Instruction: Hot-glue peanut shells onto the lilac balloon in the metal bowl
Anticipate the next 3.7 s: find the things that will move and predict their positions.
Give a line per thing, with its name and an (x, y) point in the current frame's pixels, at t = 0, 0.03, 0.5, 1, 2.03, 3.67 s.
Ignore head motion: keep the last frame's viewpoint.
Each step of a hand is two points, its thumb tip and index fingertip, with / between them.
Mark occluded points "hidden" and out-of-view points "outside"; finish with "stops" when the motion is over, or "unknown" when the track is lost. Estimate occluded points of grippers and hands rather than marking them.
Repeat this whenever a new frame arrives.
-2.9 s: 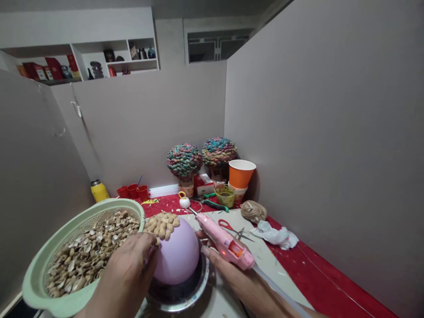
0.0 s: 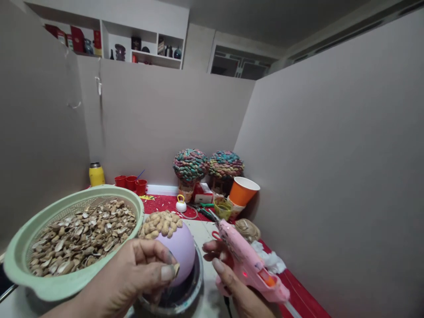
pink hot glue gun: (248, 262) (251, 265) outside outside outside outside
peanut shell: (176, 269) (178, 272) outside outside (181, 310) (180, 315)
left hand: (178, 269)/(172, 271) (180, 272)/(175, 275) outside outside (182, 317)/(174, 284) outside/(176, 283)
right hand: (215, 261)/(208, 248) (216, 265)/(207, 252) outside/(207, 313) outside outside outside

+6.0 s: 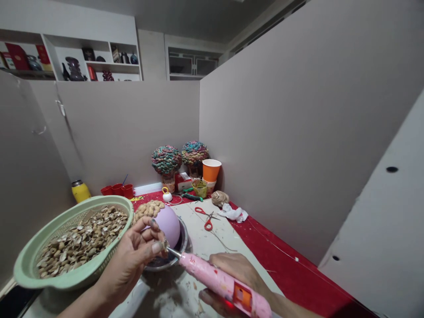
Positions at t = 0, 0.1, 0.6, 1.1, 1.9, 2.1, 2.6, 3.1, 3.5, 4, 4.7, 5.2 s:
pink hot glue gun: (224, 285) (222, 284) (222, 287) (221, 283) (218, 244) (217, 245) (216, 242) stops
lilac balloon with peanut shells: (163, 224) (163, 224) (163, 224) (163, 224) (163, 224) (163, 224) (162, 229) (163, 231) stops
peanut shell: (163, 245) (163, 245) (164, 245) (165, 244) (125, 213) (130, 215) hidden hidden hidden hidden hidden hidden
left hand: (162, 242)/(156, 227) (164, 243)/(157, 229) (165, 242)/(157, 228) (164, 242)/(156, 225) (127, 212)/(118, 207) (135, 215)/(126, 214) (149, 224)/(148, 228) (150, 226)/(154, 226) (151, 224)/(153, 225) (150, 226)/(154, 224) (144, 229)/(147, 216) (149, 227)/(147, 204)
right hand: (197, 290)/(218, 293) (197, 288)/(218, 292) (200, 292)/(220, 297) (202, 285)/(220, 293) (226, 251)/(224, 242) (207, 229)/(204, 219) (154, 203)/(146, 199) (154, 206)/(145, 205) (154, 206)/(145, 205) (154, 207)/(146, 206) (155, 208)/(146, 205) (160, 207)/(151, 206)

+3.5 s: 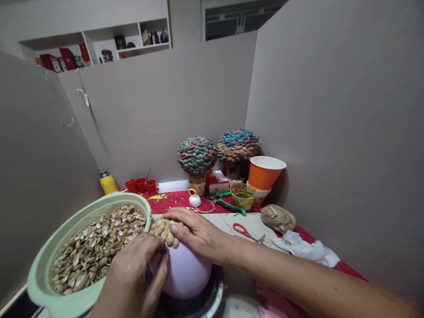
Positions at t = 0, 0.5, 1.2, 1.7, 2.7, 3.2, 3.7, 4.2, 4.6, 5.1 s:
lilac balloon with peanut shells: (183, 261) (183, 262) (183, 262) (188, 262) (190, 264) (189, 265) (197, 265) (187, 265) (187, 264) (184, 258)
left hand: (164, 256)/(167, 259) (163, 257)/(169, 257) (152, 263)/(158, 246) (163, 254)/(161, 222) (168, 255)/(164, 224) (169, 258)/(165, 226) (174, 265)/(170, 228) (183, 292)/(149, 234) (177, 284)/(149, 237) (178, 283)/(149, 236)
right hand: (171, 227)/(161, 219) (170, 229)/(161, 221) (171, 230)/(161, 220) (179, 230)/(168, 221) (180, 230)/(168, 221) (180, 234)/(168, 223) (181, 234)/(171, 224) (180, 230)/(169, 221) (192, 232)/(179, 219) outside/(278, 301)

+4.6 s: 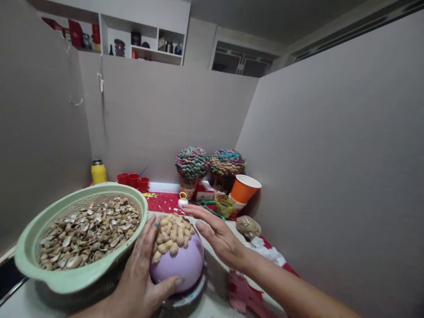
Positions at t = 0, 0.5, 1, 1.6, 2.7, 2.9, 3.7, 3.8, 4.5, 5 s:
pink hot glue gun: (244, 293) (240, 288) (269, 278) (252, 237) (240, 242) (238, 242) (238, 246) (235, 248) stops
left hand: (169, 269)/(155, 224) (172, 267)/(156, 222) (168, 267)/(154, 225) (164, 265)/(153, 228) (170, 276)/(156, 230) (171, 274)/(154, 228) (165, 271)/(155, 234) (164, 272)/(156, 236) (166, 278)/(157, 234) (168, 276)/(153, 233)
right hand: (196, 223)/(183, 212) (253, 308)/(246, 287) (280, 289)/(276, 266) (242, 233)/(233, 240) (236, 236)/(220, 236) (235, 237)/(220, 240) (235, 246)/(217, 242) (232, 246)/(215, 243) stops

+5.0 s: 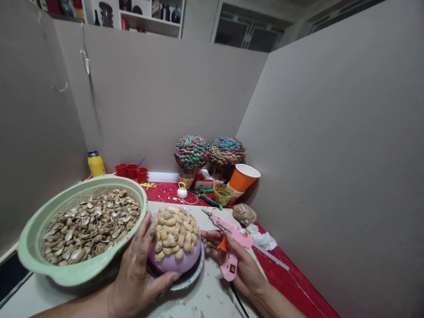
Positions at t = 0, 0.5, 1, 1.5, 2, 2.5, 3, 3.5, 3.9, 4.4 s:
lilac balloon with peanut shells: (175, 242) (175, 244) (177, 244) (177, 238) (178, 231) (179, 234) (176, 241) (171, 245) (176, 245) (170, 236)
left hand: (168, 265)/(152, 230) (166, 266)/(148, 229) (168, 268)/(158, 234) (172, 247)/(161, 214) (176, 233)/(160, 198) (177, 243)/(166, 205) (173, 264)/(164, 213) (158, 267)/(161, 215) (175, 254)/(164, 204) (162, 248)/(160, 198)
right hand: (227, 235)/(212, 234) (226, 233)/(211, 230) (228, 233)/(210, 231) (230, 233)/(213, 233) (231, 227)/(217, 228) (233, 230)/(219, 231) (229, 229)/(216, 231) stops

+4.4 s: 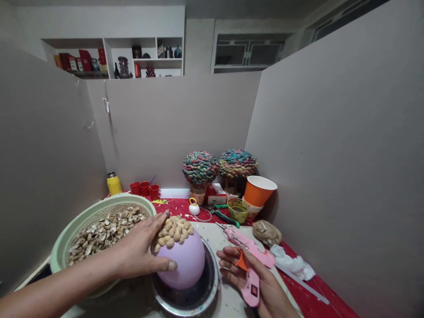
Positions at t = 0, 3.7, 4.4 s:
left hand: (171, 265)/(169, 214) (137, 251)/(137, 251) (166, 259)/(179, 254)
right hand: (239, 247)/(229, 248) (238, 253)/(229, 253) (238, 254)/(224, 257)

